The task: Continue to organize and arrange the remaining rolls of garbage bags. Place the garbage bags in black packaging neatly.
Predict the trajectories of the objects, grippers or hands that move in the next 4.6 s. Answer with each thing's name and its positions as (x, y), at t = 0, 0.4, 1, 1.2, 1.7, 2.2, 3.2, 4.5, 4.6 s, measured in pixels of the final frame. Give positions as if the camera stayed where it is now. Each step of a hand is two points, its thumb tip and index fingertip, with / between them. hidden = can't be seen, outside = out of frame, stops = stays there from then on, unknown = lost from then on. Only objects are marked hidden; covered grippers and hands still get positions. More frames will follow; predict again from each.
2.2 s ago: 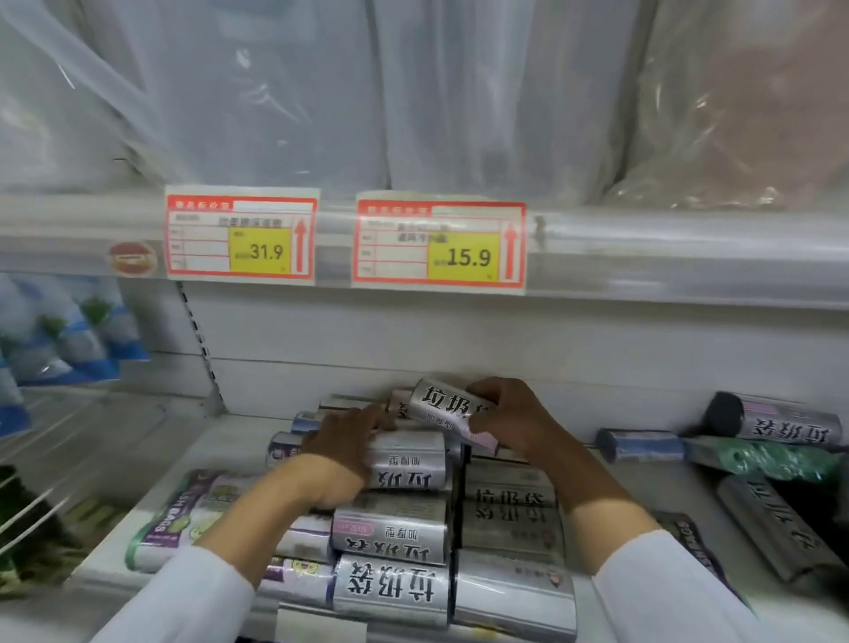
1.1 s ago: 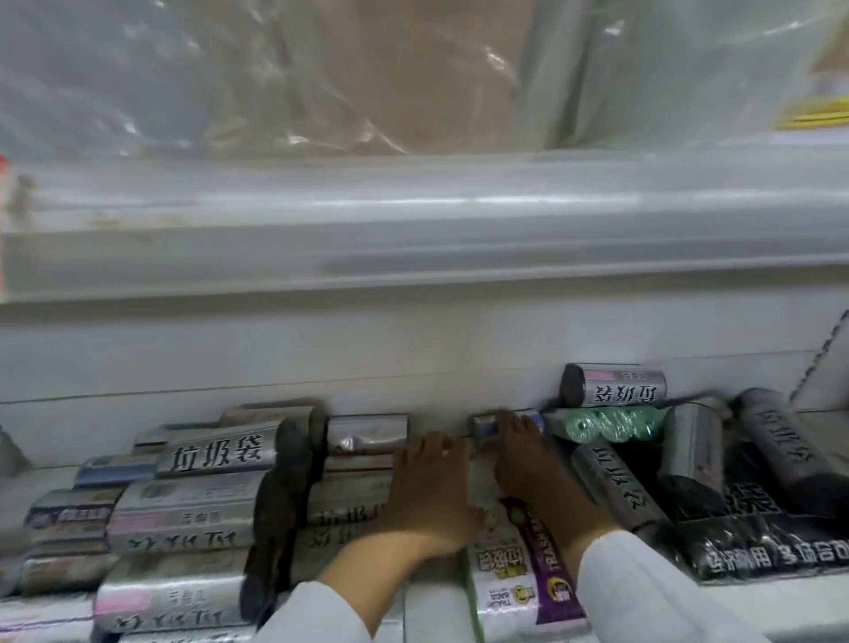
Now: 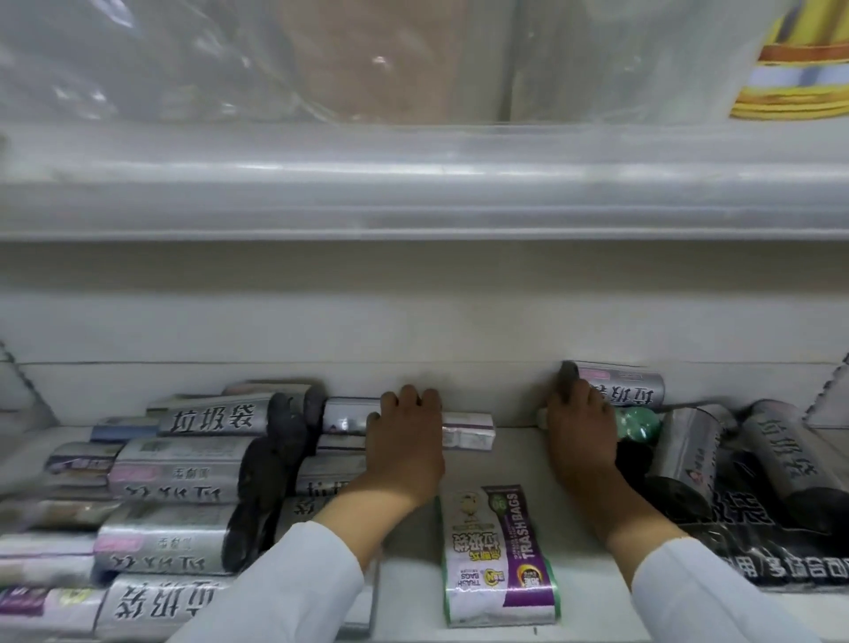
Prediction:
small blue garbage bag roll: (454, 431) (379, 397) (86, 411) (71, 463) (61, 507) (49, 510) stops
green trash bag pack with purple label: (617, 424) (469, 385) (207, 328) (159, 331) outside outside outside outside outside
green trash bag pack with purple label: (497, 553) (497, 553) (497, 553) (497, 553) (497, 553) (497, 553) (497, 553) (492, 536) (492, 531)
left hand: (428, 442)/(431, 399) (352, 414)/(356, 363) (65, 429)/(99, 373) (40, 470)/(89, 412) (53, 513)/(78, 449) outside outside (280, 495)/(260, 429) (310, 499)/(282, 427)
right hand: (567, 451)/(573, 416) (500, 432)/(495, 393) (233, 357)/(237, 311) (189, 360)/(189, 312) (34, 402)/(50, 375) outside outside (410, 576)/(474, 536) (410, 581)/(482, 535)

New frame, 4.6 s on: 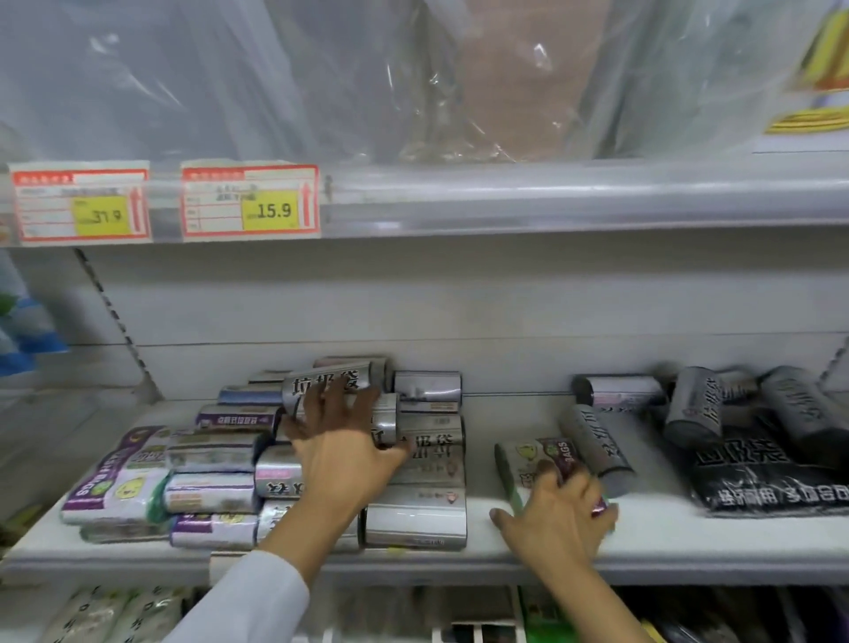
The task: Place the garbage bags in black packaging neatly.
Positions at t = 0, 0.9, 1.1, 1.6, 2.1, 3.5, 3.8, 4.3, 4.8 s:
green trash bag pack with purple label: (547, 473) (496, 426) (478, 418) (312, 390) (132, 417) (90, 433) (129, 446) (119, 443) (124, 437)
silver garbage bag roll: (598, 448) (598, 448) (598, 448) (585, 421) (358, 433) (397, 461) (393, 469) (426, 462) (426, 462)
left hand: (411, 442)/(379, 388) (514, 417)/(477, 423) (474, 418)/(463, 418) (293, 381)/(268, 370) (103, 406)/(25, 397) (49, 426)/(42, 427) (92, 423)/(98, 416) (94, 440)/(97, 437) (100, 437)/(67, 445)
right hand: (489, 507)/(543, 473) (475, 465)/(536, 428) (523, 429)/(561, 419) (603, 434)/(646, 430) (437, 446)/(427, 409) (400, 500)/(420, 442) (399, 450)/(428, 406) (104, 524)/(103, 447) (158, 505)/(152, 441)

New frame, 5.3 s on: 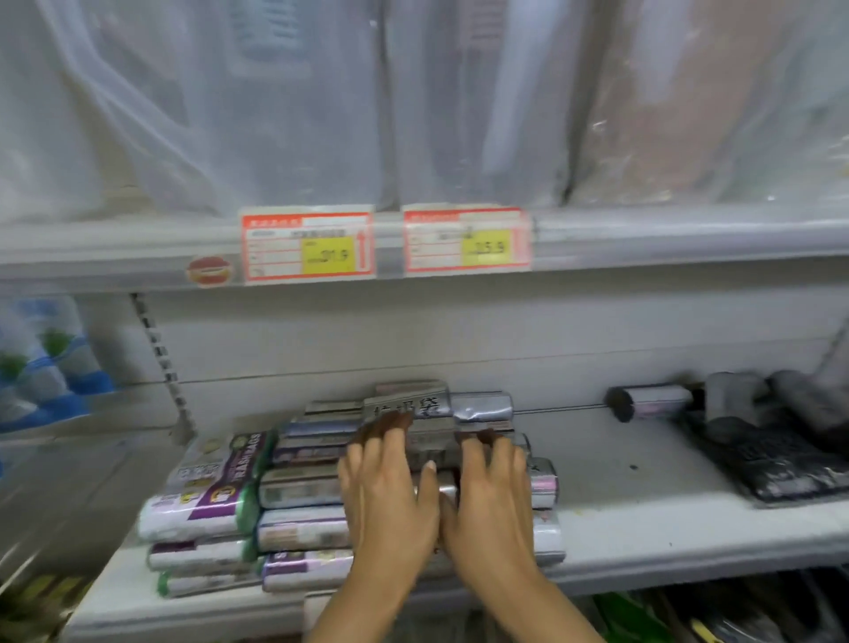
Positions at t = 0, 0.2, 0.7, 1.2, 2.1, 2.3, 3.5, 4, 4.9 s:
silver garbage bag roll: (650, 402) (650, 402) (650, 402) (650, 402) (639, 402) (619, 387) (487, 409) (477, 408) (467, 410)
silver garbage bag roll: (730, 404) (730, 404) (730, 404) (710, 402) (664, 435) (646, 425) (501, 442) (489, 449) (476, 452)
silver garbage bag roll: (812, 403) (812, 403) (812, 403) (812, 403) (718, 384) (708, 373) (471, 388) (488, 391) hidden
black garbage bag pack: (783, 461) (783, 461) (783, 461) (753, 475) (774, 461) stops
left hand: (424, 472)/(408, 437) (540, 472)/(525, 430) (730, 427)/(700, 399) (726, 431)/(684, 405) (667, 459)/(656, 416) (647, 447)/(637, 400) (485, 431)/(498, 394) (474, 456)/(485, 405) (481, 414)/(468, 377)
right hand: (441, 521)/(458, 465) (550, 479)/(562, 433) (747, 454)/(766, 416) (802, 511)/(759, 443) (713, 408)/(740, 388) (704, 397)/(732, 379) (496, 393)/(477, 389) (503, 385)/(491, 386) (540, 429)/(524, 412)

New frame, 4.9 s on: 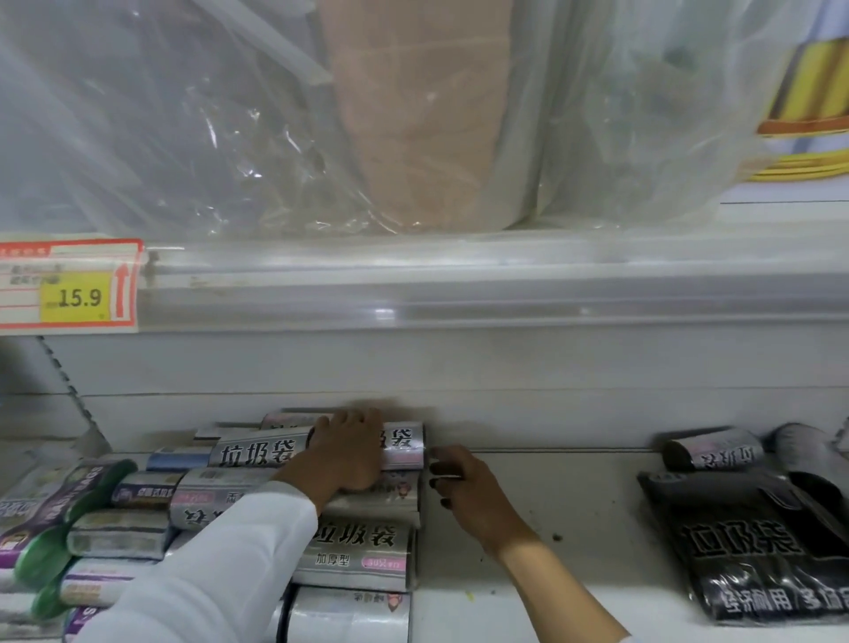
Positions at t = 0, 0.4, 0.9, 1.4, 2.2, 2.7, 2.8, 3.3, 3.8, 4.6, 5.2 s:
silver garbage bag roll: (385, 444) (368, 440) (368, 442) (368, 442) (368, 442) (368, 442) (368, 442) (368, 442) (368, 442) hidden hidden
silver garbage bag roll: (714, 451) (714, 451) (714, 451) (682, 452) (716, 427) (741, 410) (726, 396) (520, 351) (323, 347) (282, 348) (268, 412)
silver garbage bag roll: (809, 453) (809, 453) (809, 453) (823, 447) (778, 451) (823, 440) (809, 430) (582, 391) (353, 387) (297, 373) (320, 379)
silver garbage bag roll: outside outside outside outside outside outside outside (682, 455) (424, 464) (334, 492) (356, 498)
silver garbage bag roll: hidden hidden outside outside outside outside outside (739, 431) (457, 408) (342, 436) (364, 441)
left hand: (369, 459)/(372, 410) (422, 456)/(427, 388) (774, 524)/(754, 460) outside/(786, 451) (785, 474)/(738, 437) (830, 461)/(795, 428) (810, 450)/(773, 407) (571, 418)/(545, 370) (334, 410)/(318, 365) (278, 390)/(281, 351) (278, 428)/(299, 381)
right hand: (437, 483)/(422, 461) (555, 481)/(538, 457) outside outside outside outside outside (681, 481)/(692, 428) (418, 515)/(430, 437) (324, 544)/(310, 440) (307, 404)/(323, 370)

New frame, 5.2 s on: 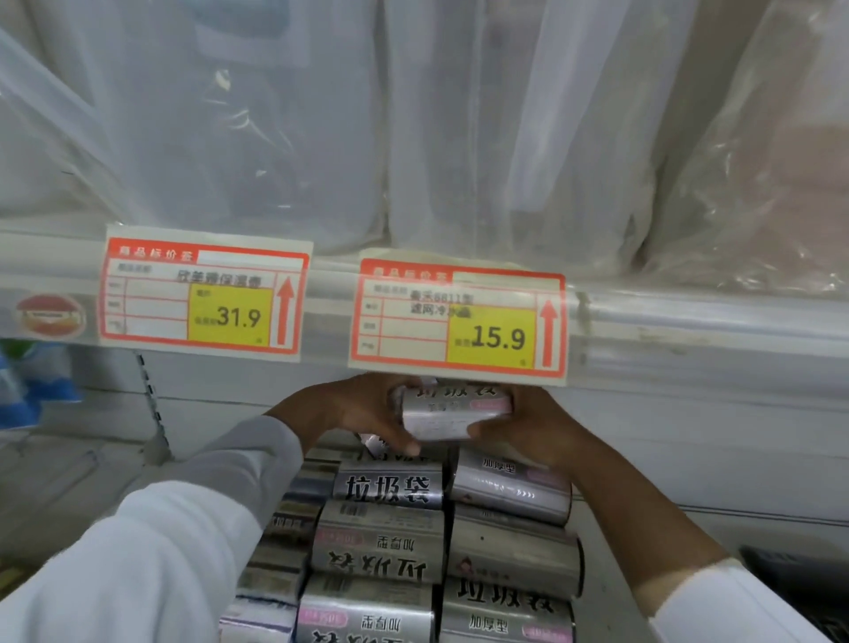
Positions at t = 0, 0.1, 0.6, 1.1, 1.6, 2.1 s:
silver garbage bag roll: (381, 437) (391, 425) (384, 426) (418, 434) (418, 434) hidden
silver garbage bag roll: (455, 410) (479, 401) (381, 469) (394, 474) (394, 474) hidden
black garbage bag pack: (803, 583) (803, 583) (803, 583) (803, 583) (803, 583) (831, 639)
left hand: (417, 461)/(422, 408) (406, 468)/(414, 415) (410, 410)/(418, 418) (462, 387)/(461, 389) (767, 533)/(769, 515) outside/(805, 616)
right hand: (458, 439)/(460, 401) (482, 426)/(487, 389) (391, 494)/(409, 427) (505, 481)/(520, 428) (778, 592)/(788, 531) outside

